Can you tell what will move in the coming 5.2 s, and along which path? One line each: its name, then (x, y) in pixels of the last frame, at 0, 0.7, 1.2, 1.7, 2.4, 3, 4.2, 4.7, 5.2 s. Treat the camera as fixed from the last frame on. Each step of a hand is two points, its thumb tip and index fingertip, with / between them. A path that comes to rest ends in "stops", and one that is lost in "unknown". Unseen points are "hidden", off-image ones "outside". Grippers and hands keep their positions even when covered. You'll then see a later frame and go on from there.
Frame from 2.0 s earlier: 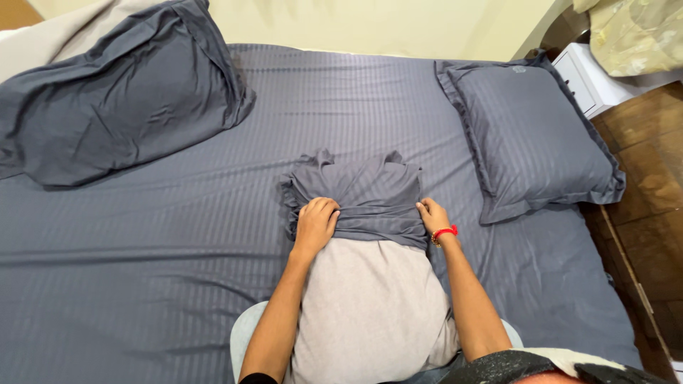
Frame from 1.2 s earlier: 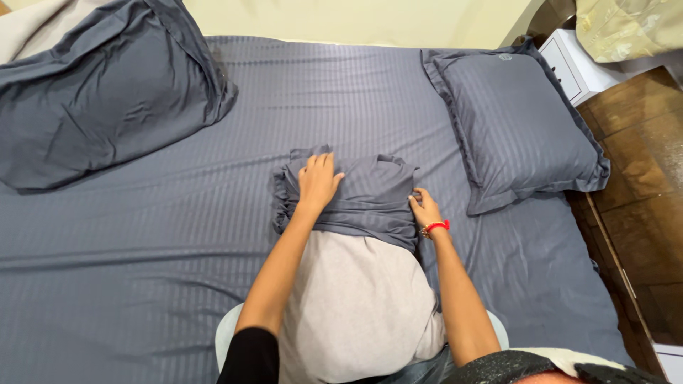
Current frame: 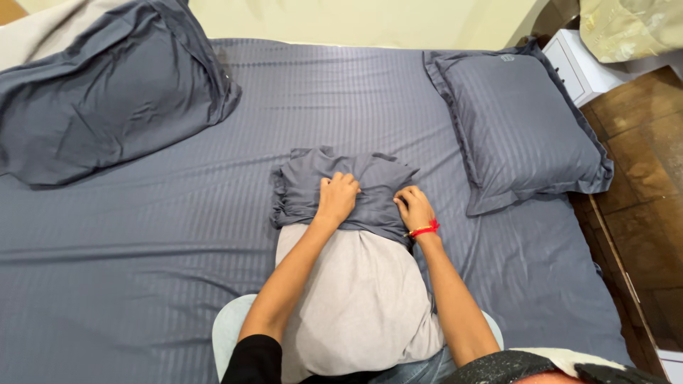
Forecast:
dark grey striped pillowcase: (347, 194) (342, 196) (340, 198) (334, 196) (330, 183) (331, 189) (332, 193) stops
light grey pillow: (356, 290) (352, 294) (351, 296) (348, 296) (338, 290) (344, 290) (345, 292) (355, 296) (352, 298)
left hand: (361, 190)/(358, 189) (310, 211)/(307, 211) (309, 213)/(308, 211) (296, 206)/(296, 205) (286, 212)/(294, 205) (279, 211)/(280, 211) (289, 221)/(290, 217) (317, 219)/(315, 218) (323, 226)/(319, 226)
right hand: (394, 199)/(397, 195) (385, 207)/(391, 195) (372, 205)/(375, 200) (345, 212)/(345, 198) (311, 210)/(315, 206) (308, 214)/(311, 211) (319, 210)/(321, 210) (367, 204)/(370, 201) (384, 206)/(386, 201)

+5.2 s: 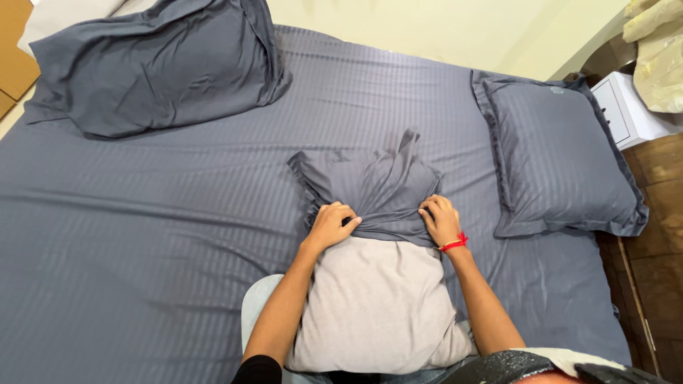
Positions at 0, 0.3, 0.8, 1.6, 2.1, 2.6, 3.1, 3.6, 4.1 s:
left hand: (360, 221)/(355, 220) (356, 210)/(350, 209) (368, 170)/(358, 151) (366, 151)/(362, 153) (370, 157)/(364, 156) (372, 168)/(368, 153) (368, 205)/(367, 205) (344, 203)/(342, 203) (338, 205)/(338, 202)
right hand: (420, 211)/(423, 207) (421, 221)/(423, 222) (431, 198)/(437, 190) (434, 264)/(436, 267) (439, 239)/(440, 231) (435, 234)/(435, 230) (423, 210)/(428, 202) (420, 210)/(422, 210) (421, 210)/(423, 208)

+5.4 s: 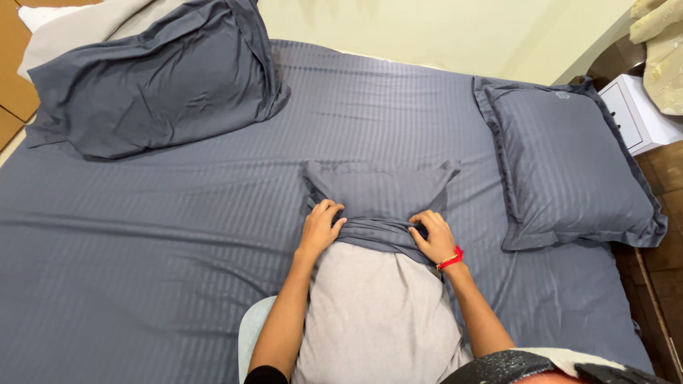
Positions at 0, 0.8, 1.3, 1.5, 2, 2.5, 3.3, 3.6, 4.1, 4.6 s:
left hand: (344, 217)/(341, 210) (344, 217)/(342, 213) (349, 221)/(347, 212) (350, 219)/(350, 216) (340, 220)/(336, 213) (342, 221)/(337, 219) (346, 224)/(344, 224) (346, 222)/(345, 222) (339, 221)/(338, 219) (336, 214)/(328, 213)
right hand: (411, 228)/(413, 223) (407, 225)/(408, 220) (405, 227)/(406, 228) (403, 225)/(405, 224) (403, 228)/(405, 225) (402, 226)/(402, 222) (388, 229)/(389, 225) (388, 229)/(388, 226) (390, 229)/(393, 227) (430, 234)/(434, 230)

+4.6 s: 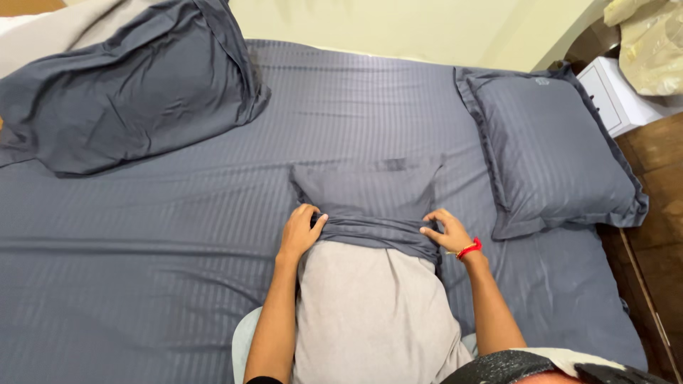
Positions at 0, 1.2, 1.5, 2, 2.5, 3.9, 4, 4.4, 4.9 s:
dark grey striped pillowcase: (369, 204) (364, 207) (370, 209) (372, 210) (367, 214) (358, 213) (359, 212) (360, 212) (365, 211)
left hand: (326, 215)/(318, 215) (312, 207)/(306, 213) (326, 195)/(312, 194) (328, 181)/(313, 177) (314, 186)/(302, 180) (373, 228)/(369, 226) (369, 231)/(366, 228) (341, 233)/(337, 231) (314, 225)/(312, 225)
right hand: (421, 230)/(425, 226) (322, 243)/(327, 218) (318, 231)/(318, 230) (311, 259)/(314, 260) (371, 271)/(372, 254) (417, 245)/(418, 239) (421, 246)/(417, 243) (407, 228)/(409, 226) (418, 231)/(420, 229)

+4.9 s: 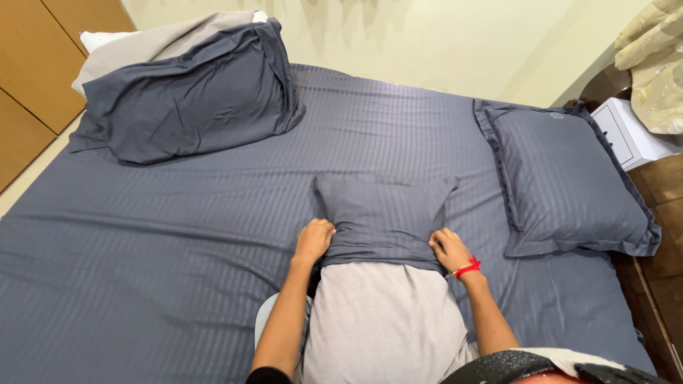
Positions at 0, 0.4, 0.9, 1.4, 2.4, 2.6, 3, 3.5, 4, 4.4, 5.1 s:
dark grey striped pillowcase: (382, 221) (373, 220) (375, 220) (374, 220) (372, 210) (369, 214) (380, 211) (379, 209) (378, 209) (372, 210) (376, 215)
left hand: (334, 229)/(332, 230) (321, 231)/(320, 229) (328, 232)/(328, 229) (358, 230)/(357, 229) (379, 164)/(372, 166) (385, 174)/(377, 170) (339, 229)/(335, 221) (341, 234)/(341, 230) (345, 239)/(338, 238) (341, 239)/(339, 234) (337, 239)/(327, 239)
right hand: (431, 244)/(433, 243) (427, 248)/(429, 246) (427, 246)/(430, 244) (429, 251)/(431, 251) (431, 242)/(436, 253) (431, 238)/(433, 242) (412, 238)/(413, 238) (416, 236)/(418, 237) (414, 245)/(415, 243) (400, 247)/(405, 250) (392, 259)/(396, 248)

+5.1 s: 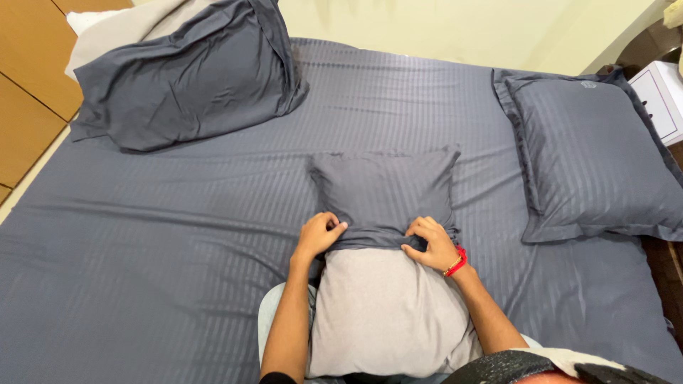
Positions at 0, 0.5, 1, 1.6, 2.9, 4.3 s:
dark grey striped pillowcase: (385, 201) (393, 198) (398, 195) (393, 198) (393, 171) (388, 179)
light grey pillow: (388, 305) (389, 301) (391, 296) (393, 294) (398, 262) (393, 274)
left hand: (346, 225)/(336, 225) (357, 202)/(339, 202) (360, 191)/(342, 190) (391, 215)/(387, 190) (421, 207)/(425, 172) (435, 197)/(435, 187)
right hand: (403, 248)/(407, 236) (344, 234)/(347, 230) (349, 257)/(352, 247) (430, 245)/(438, 238) (443, 211)/(452, 207) (451, 234)/(450, 232)

